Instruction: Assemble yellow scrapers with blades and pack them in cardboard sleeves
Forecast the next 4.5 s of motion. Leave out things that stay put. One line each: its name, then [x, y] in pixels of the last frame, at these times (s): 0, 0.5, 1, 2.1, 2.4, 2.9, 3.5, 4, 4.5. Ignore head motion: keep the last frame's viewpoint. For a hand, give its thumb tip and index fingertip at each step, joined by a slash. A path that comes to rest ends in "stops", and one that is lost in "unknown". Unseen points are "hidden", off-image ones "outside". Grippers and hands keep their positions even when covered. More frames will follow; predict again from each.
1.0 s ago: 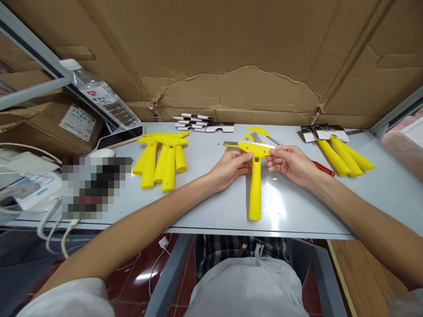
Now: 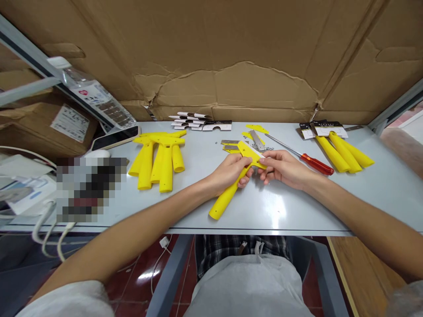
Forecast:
yellow scraper with blade: [236, 181] [236, 182] [223, 169] [223, 175] [238, 182] [237, 184] [230, 185] [224, 175] [224, 177]
left hand: [253, 160]/[254, 167] [252, 160]/[252, 174] [231, 145]/[232, 150] [234, 150]/[236, 158] [245, 156]/[251, 162] [246, 160]/[251, 165] [233, 159]/[238, 160] [225, 150]/[229, 151] [228, 153]/[232, 154]
right hand: [256, 162]/[259, 163] [256, 162]/[260, 163] [255, 162]/[253, 163] [252, 167]/[251, 169] [254, 167]/[255, 172] [253, 168]/[256, 173] [264, 160]/[264, 159] [268, 159]/[265, 159] [268, 157]/[263, 158]

